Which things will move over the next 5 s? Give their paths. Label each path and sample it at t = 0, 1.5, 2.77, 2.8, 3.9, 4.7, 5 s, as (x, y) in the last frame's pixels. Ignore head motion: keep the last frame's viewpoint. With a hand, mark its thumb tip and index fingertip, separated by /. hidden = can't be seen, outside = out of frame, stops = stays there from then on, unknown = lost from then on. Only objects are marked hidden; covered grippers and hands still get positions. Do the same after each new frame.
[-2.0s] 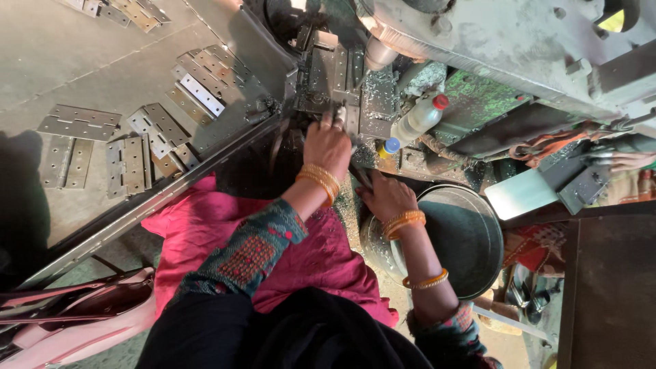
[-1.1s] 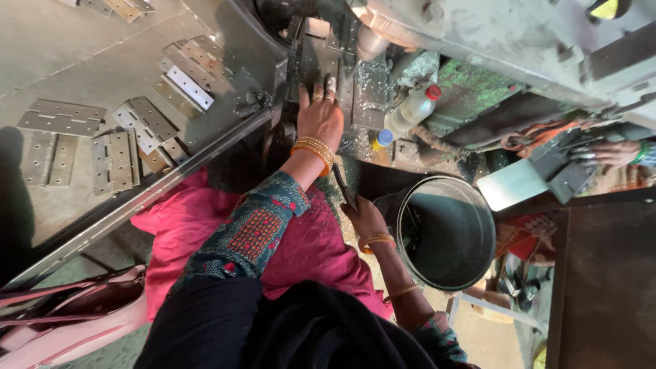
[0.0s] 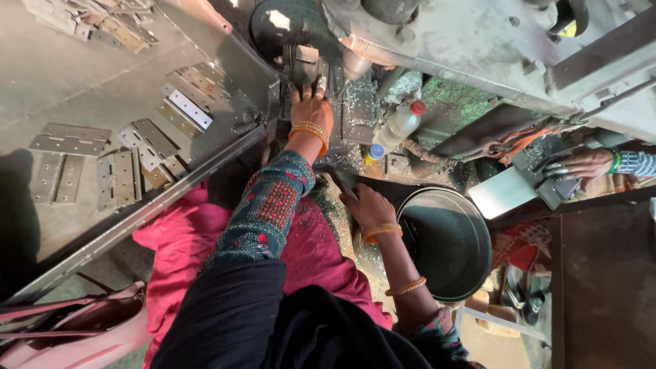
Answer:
dark metal lever handle: (341, 182) (345, 178) (337, 202) (336, 201) (337, 199) (338, 190) (335, 199)
steel hinge: (320, 78) (325, 103) (322, 81) stops
left hand: (326, 111)/(325, 103) (335, 125)/(328, 108) (328, 107)/(325, 99) (327, 109)/(324, 102) (324, 105)/(324, 96) (324, 118)/(323, 108) (323, 116)/(321, 109)
right hand: (343, 200)/(356, 199) (350, 180)/(362, 171) (335, 216)/(348, 216) (335, 218)/(349, 217) (335, 211)/(348, 210) (339, 206)/(354, 208) (332, 214)/(344, 214)

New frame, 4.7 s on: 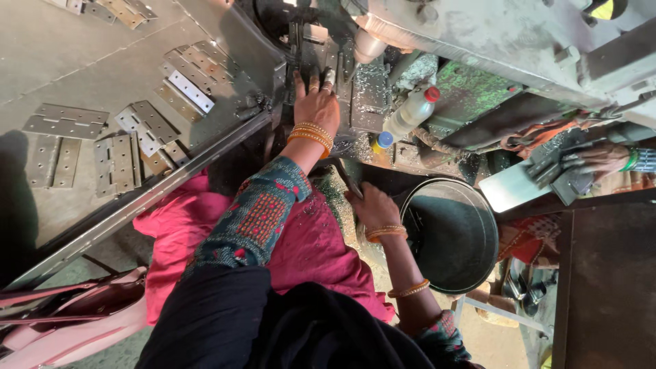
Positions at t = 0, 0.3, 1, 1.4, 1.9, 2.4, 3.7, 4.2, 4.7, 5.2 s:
dark metal lever handle: (346, 179) (343, 188) (349, 172) (344, 183) (341, 155) (342, 154) (348, 170) (347, 168) (348, 169) (344, 182)
shiny steel hinge: (186, 94) (186, 94) (186, 94) (186, 94) (177, 86) (179, 81) (337, 113) (329, 103) (333, 86) (330, 73)
left hand: (333, 104)/(332, 94) (332, 102)/(330, 95) (338, 96)/(335, 87) (338, 92)/(338, 81) (199, 98)/(212, 74) (180, 88)/(186, 78) (354, 122)/(335, 122) (335, 128)/(330, 111) (337, 108)/(336, 83) (335, 111)/(333, 105)
right hand: (347, 195)/(362, 198) (340, 203)/(352, 203) (350, 188)/(363, 192) (344, 204)/(358, 201) (362, 168)/(378, 168) (362, 164)/(377, 168) (342, 183)/(362, 174) (343, 182)/(361, 173) (344, 184)/(363, 173) (346, 203)/(358, 203)

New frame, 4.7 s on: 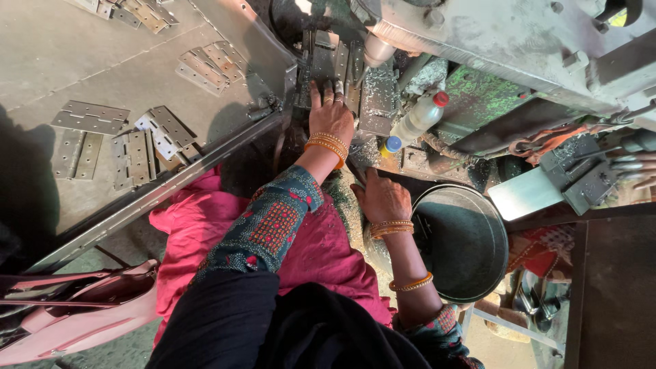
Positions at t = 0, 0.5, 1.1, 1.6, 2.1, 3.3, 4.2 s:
dark metal lever handle: (356, 172) (352, 185) (352, 188) (354, 182) (354, 178) (360, 166) (354, 183)
shiny steel hinge: (343, 90) (341, 77) (341, 81) (341, 75) (343, 64) (338, 91) (343, 81)
left hand: (346, 112)/(347, 88) (345, 115)/(343, 109) (342, 122)/(342, 116) (343, 109)/(341, 103) (339, 100)/(345, 85) (343, 115)/(342, 107) (347, 106)/(345, 89)
right hand: (351, 186)/(371, 176) (353, 206)/(366, 207) (353, 201)/(368, 205) (356, 199)/(370, 203) (355, 197)/(370, 200) (372, 156)/(378, 154) (357, 202)/(371, 202)

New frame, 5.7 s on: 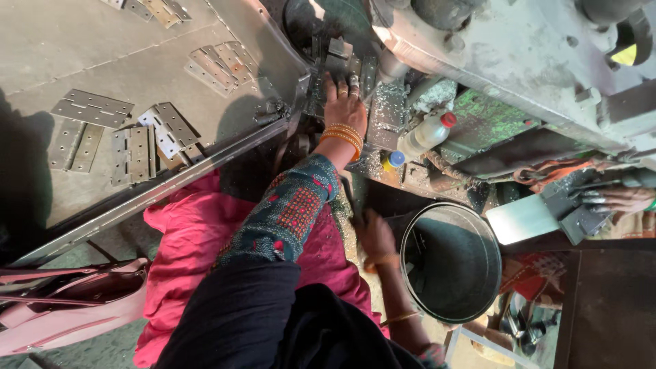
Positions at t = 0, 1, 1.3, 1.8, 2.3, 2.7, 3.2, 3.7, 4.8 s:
dark metal lever handle: (350, 197) (370, 168) (357, 160) (354, 161) (354, 161) (362, 178) (353, 191) (352, 194) (348, 205)
steel hinge: (210, 73) (227, 67) (220, 107) (231, 116) (284, 104) (354, 113) (352, 111) (355, 88) (354, 91)
steel hinge: (234, 60) (244, 69) (239, 111) (222, 112) (203, 113) stops
left hand: (356, 106)/(356, 89) (254, 92)/(243, 60) (237, 122)/(220, 89) (227, 120)/(212, 116) (269, 96)/(268, 88) (348, 142)/(347, 140) (349, 136)/(345, 133) (356, 125)/(342, 119) (348, 127)/(343, 120)
right hand: (354, 214)/(367, 215) (391, 163)/(401, 160) (381, 157)/(389, 164) (376, 151)/(384, 157) (376, 159)/(384, 164) (364, 189)/(380, 186) (351, 210)/(366, 213) (347, 209)/(365, 209) (343, 216)/(357, 217)

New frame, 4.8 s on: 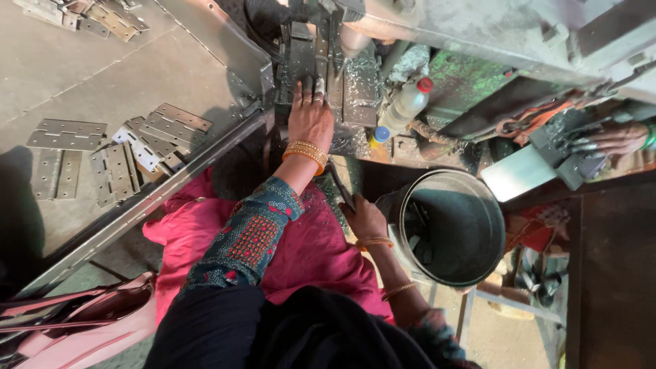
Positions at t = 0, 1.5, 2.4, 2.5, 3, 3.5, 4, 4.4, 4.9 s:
dark metal lever handle: (342, 189) (343, 181) (340, 187) (340, 187) (340, 162) (339, 164) (342, 184) (345, 174) (340, 173)
steel hinge: (325, 72) (322, 62) (321, 57) (321, 58) (315, 98) (318, 98) (324, 79) (325, 86) (325, 76)
left hand: (327, 110)/(322, 104) (322, 100)/(321, 88) (325, 87)/(323, 72) (324, 86)/(321, 74) (313, 121)/(317, 106) (322, 112)/(321, 95) (328, 104)/(325, 78) (333, 110)/(324, 92) (333, 101)/(324, 92)
right hand: (339, 200)/(353, 199) (339, 196)/(354, 197) (339, 208)/(353, 208) (338, 207)/(350, 208) (343, 170)/(358, 165) (342, 170)/(358, 170) (341, 197)/(355, 188) (341, 189)/(358, 189) (343, 189)/(356, 191)

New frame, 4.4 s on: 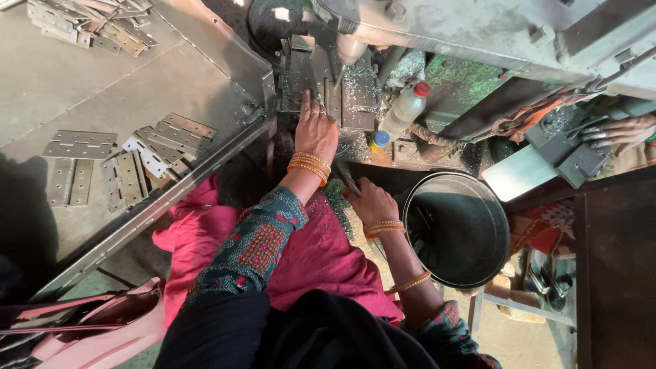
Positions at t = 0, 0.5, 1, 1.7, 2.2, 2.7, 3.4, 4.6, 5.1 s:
dark metal lever handle: (347, 179) (343, 178) (344, 192) (350, 181) (340, 151) (341, 151) (342, 161) (345, 193) (347, 188)
steel hinge: (326, 94) (326, 85) (325, 73) (316, 73) hidden hidden hidden hidden hidden
steel hinge: (187, 130) (187, 130) (187, 130) (187, 130) (177, 122) (178, 115) (323, 109) (323, 91) (323, 83)
left hand: (334, 117)/(325, 100) (334, 109)/(325, 100) (326, 98)/(324, 78) (332, 105)/(326, 88) (200, 129)/(181, 117) (197, 118)/(180, 109) (328, 132)/(331, 106) (326, 122)/(324, 117) (325, 115)/(323, 111)
right hand: (345, 194)/(361, 194) (347, 195)/(360, 196) (342, 205)/(355, 205) (351, 202)/(363, 199) (360, 146)/(375, 143) (356, 148)/(369, 148) (351, 169)/(367, 166) (343, 205)/(358, 207) (345, 200)/(358, 201)

